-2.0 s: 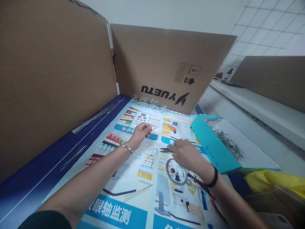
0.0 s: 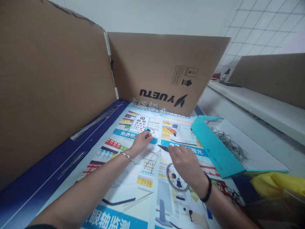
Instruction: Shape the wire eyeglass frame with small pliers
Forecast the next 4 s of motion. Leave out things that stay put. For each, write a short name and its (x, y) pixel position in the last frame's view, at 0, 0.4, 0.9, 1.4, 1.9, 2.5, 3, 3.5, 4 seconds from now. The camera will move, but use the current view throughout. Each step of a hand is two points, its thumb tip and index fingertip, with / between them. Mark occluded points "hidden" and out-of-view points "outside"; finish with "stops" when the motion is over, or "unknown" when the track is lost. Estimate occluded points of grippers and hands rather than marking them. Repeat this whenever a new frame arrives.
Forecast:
thin wire eyeglass frame: (153, 143) (153, 145) (152, 145) (159, 150) (160, 152) (160, 151) (159, 152) stops
left hand: (151, 137)/(151, 139) (149, 138)/(150, 140) (147, 136)/(147, 138) (161, 142)/(160, 145) (164, 145)/(161, 148) (160, 139)/(157, 143) (160, 141)/(157, 144) stops
right hand: (174, 153)/(170, 150) (178, 153)/(174, 151) (179, 154)/(176, 153) (179, 153)/(176, 149) (178, 154)/(174, 149) (179, 155)/(173, 148) (178, 155)/(173, 149) stops

